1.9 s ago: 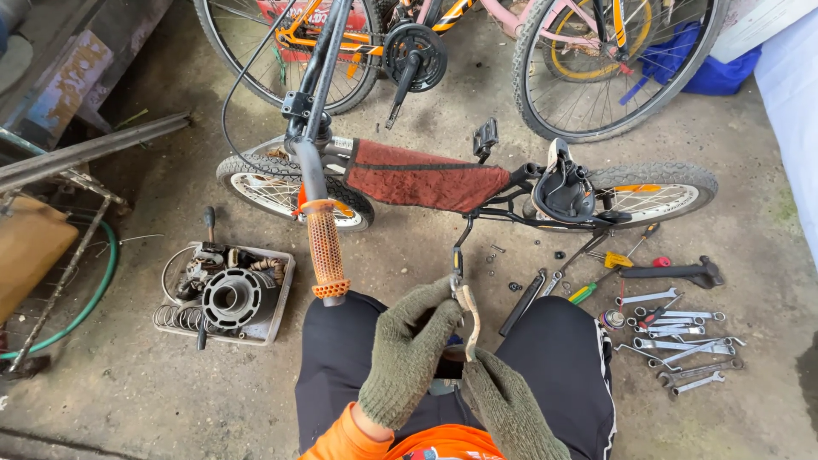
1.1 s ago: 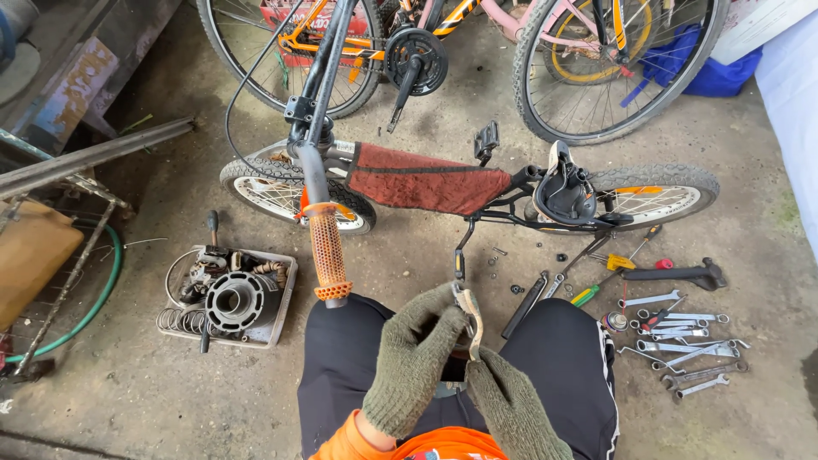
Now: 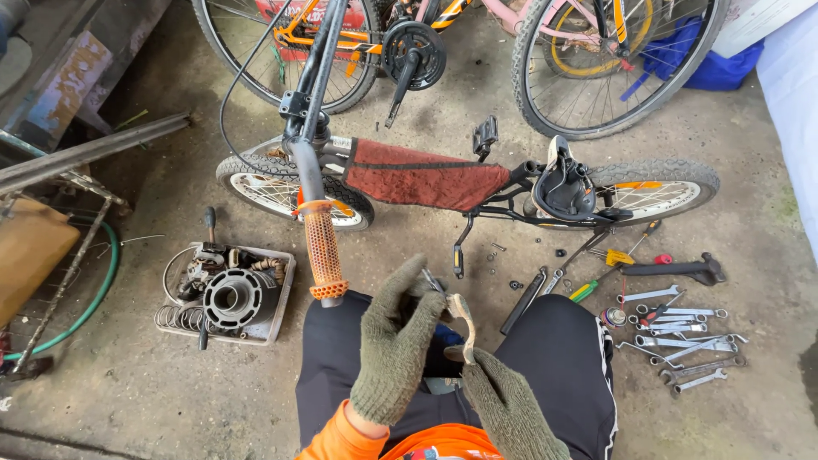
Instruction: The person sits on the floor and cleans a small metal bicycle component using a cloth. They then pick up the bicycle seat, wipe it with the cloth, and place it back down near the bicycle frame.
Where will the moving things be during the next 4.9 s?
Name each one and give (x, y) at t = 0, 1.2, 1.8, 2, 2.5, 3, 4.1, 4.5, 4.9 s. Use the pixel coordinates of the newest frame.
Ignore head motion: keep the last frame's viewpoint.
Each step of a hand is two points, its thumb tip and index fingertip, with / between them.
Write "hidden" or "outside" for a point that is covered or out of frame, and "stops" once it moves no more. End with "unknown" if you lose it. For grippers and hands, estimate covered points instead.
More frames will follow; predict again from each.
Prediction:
cream-handled toothbrush: (470, 331) (495, 319) (483, 320) (492, 318) (491, 319) (487, 320) (481, 327) (476, 326) (468, 329)
small metal bolt: (433, 282) (463, 301) (460, 282) (468, 301) (467, 303) (472, 291) (464, 287) (457, 286) (442, 284)
left hand: (436, 305)/(426, 263) (454, 314)/(460, 298) (446, 302)/(461, 278) (462, 318)/(476, 290) (454, 313)/(475, 292) (452, 310)/(472, 290) (461, 316)/(473, 297) (455, 315)/(466, 295) (445, 308)/(451, 291)
right hand: (468, 373)/(457, 360) (487, 362)/(474, 364) (483, 366)/(476, 351) (489, 361)/(484, 340) (493, 360)/(489, 339) (489, 359)/(483, 336) (480, 369)/(476, 349) (476, 368)/(470, 352) (471, 372)/(463, 354)

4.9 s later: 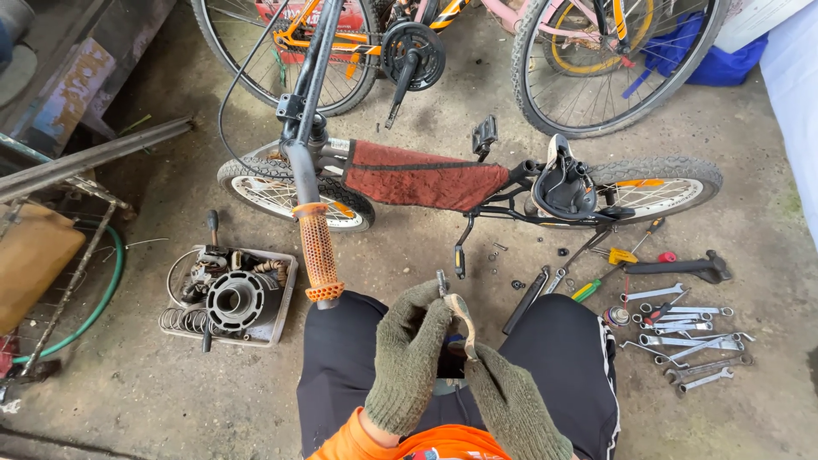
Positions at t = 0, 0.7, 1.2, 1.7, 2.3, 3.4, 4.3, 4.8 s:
cream-handled toothbrush: (469, 328) (480, 324) (474, 333) (479, 327) (476, 327) (481, 318) (470, 327) (481, 315)
small metal bolt: (442, 284) (461, 290) (454, 288) (462, 295) (454, 291) (463, 292) (453, 275) (467, 283)
left hand: (445, 308)/(451, 290) (459, 321)/(466, 299) (456, 317)/(464, 294) (459, 324)/(469, 307) (452, 320)/(463, 299) (460, 317)/(472, 304) (452, 306)/(462, 288) (462, 312)/(471, 291)
right hand: (473, 372)/(465, 353) (475, 371)/(463, 359) (463, 377)/(450, 376) (468, 377)/(457, 378) (472, 392)/(456, 376) (464, 370)/(451, 375) (461, 380)/(450, 380) (465, 367)/(452, 372)

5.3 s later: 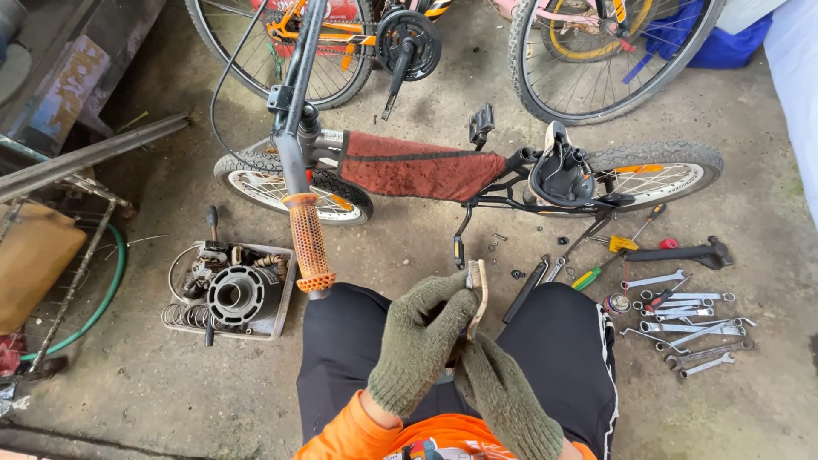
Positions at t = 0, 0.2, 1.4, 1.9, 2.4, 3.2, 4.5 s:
cream-handled toothbrush: (483, 302) (476, 309) (497, 262) (498, 254) (483, 248) hidden hidden
small metal bolt: (470, 276) (460, 264) (434, 219) (435, 224) (444, 219) (495, 213) (570, 259)
black and white bicycle seat: (561, 170) (561, 170) (561, 170) (561, 170) (561, 170) (561, 170) (525, 201)
left hand: (466, 303)/(476, 279) (459, 293)/(467, 273) (430, 229)/(438, 215) (439, 235)/(427, 206) (448, 229)/(440, 202) (498, 217)/(492, 200) (492, 229)/(497, 229)
right hand: (467, 355)/(452, 355) (463, 360)/(452, 362) (500, 310)/(488, 302) (489, 269)/(483, 275) (476, 264)/(501, 259) (505, 238)/(506, 224) (594, 270)/(590, 264)

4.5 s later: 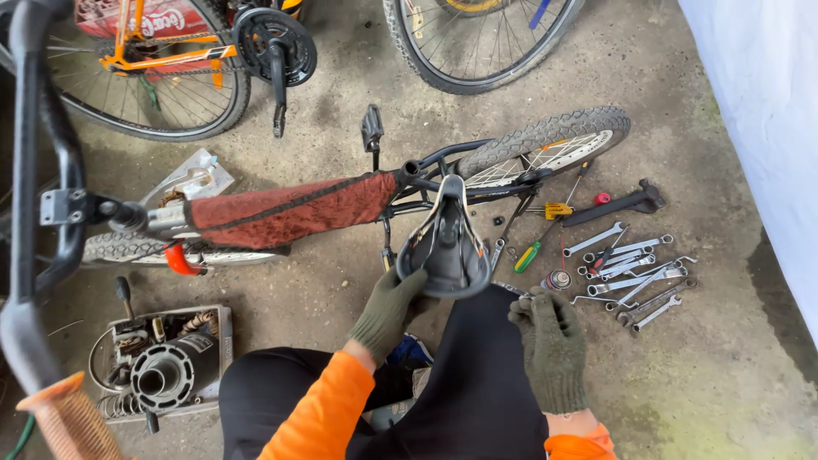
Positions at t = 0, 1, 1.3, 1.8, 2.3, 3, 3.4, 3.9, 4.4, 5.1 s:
small metal bolt: (514, 291) (435, 416) (440, 409) (455, 394) (446, 405) (458, 392) (454, 397) (459, 402) (469, 416) (471, 432)
black and white bicycle seat: (445, 245) (387, 431) (386, 428) (393, 450) (397, 443) outside outside outside outside outside
left hand: (420, 276)/(427, 270) outside/(363, 391) outside/(365, 389) outside/(366, 383) (369, 444)/(369, 393) (363, 459)/(388, 412) outside/(388, 431) outside/(380, 445) outside outside
right hand: (541, 302)/(536, 292) (469, 447)/(466, 424) (470, 439)/(465, 417) (468, 417)/(468, 391) (463, 431)/(461, 408) (473, 415)/(472, 393) (468, 418)/(469, 398) (481, 427)/(478, 397) (486, 437)/(484, 413) (480, 449)/(483, 436)

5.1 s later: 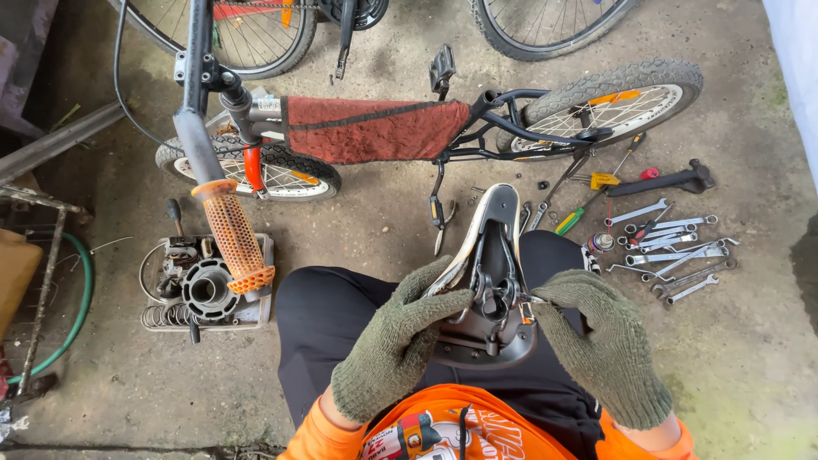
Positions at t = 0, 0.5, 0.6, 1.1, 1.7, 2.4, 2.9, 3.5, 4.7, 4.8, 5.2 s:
small metal bolt: (530, 299) (525, 299) (523, 298) (503, 292) (493, 284) (492, 280) (493, 280) (493, 282) hidden hidden (496, 285)
left hand: (430, 333)/(469, 297) (433, 329)/(468, 294) (434, 329)/(468, 295) (438, 326)/(471, 296) (444, 317)/(462, 275) (443, 314)/(460, 272) (444, 316)/(462, 271) (444, 316)/(463, 275) (445, 327)/(474, 289) (447, 326)/(473, 287) (445, 320)/(470, 276)
right hand: (537, 314)/(542, 301) (531, 316)/(538, 301) (530, 317)/(536, 300) (524, 315)/(532, 295) (526, 312)/(533, 289) (530, 307)/(536, 286) (529, 305)/(534, 286) (526, 305)/(535, 283) (491, 333)/(500, 274) (488, 335)/(504, 268) (537, 317)/(541, 284)

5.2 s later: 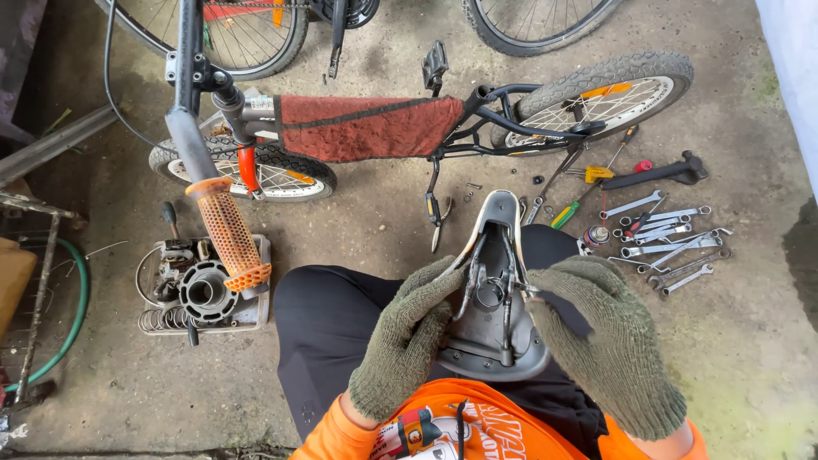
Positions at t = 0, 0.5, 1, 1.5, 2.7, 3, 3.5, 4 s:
small metal bolt: (491, 281) (491, 281) (488, 281) (487, 279) (468, 292) (475, 280) stops
black and white bicycle seat: (492, 294) (493, 292) (492, 295) (490, 294) (486, 295) (489, 295) (484, 291) (477, 288)
left hand: (441, 317)/(464, 273) (444, 319)/(464, 275) (444, 319)/(460, 270) (445, 318)/(460, 270) (442, 315)/(457, 272) (448, 320)/(461, 275) (441, 314)/(445, 267) (439, 321)/(429, 258)
right hand: (533, 312)/(536, 279) (529, 305)/(530, 284) (527, 305)/(525, 279) (526, 306)/(520, 275) (478, 335)/(480, 274) (485, 322)/(487, 264) (478, 323)/(493, 247) (478, 318)/(495, 252)

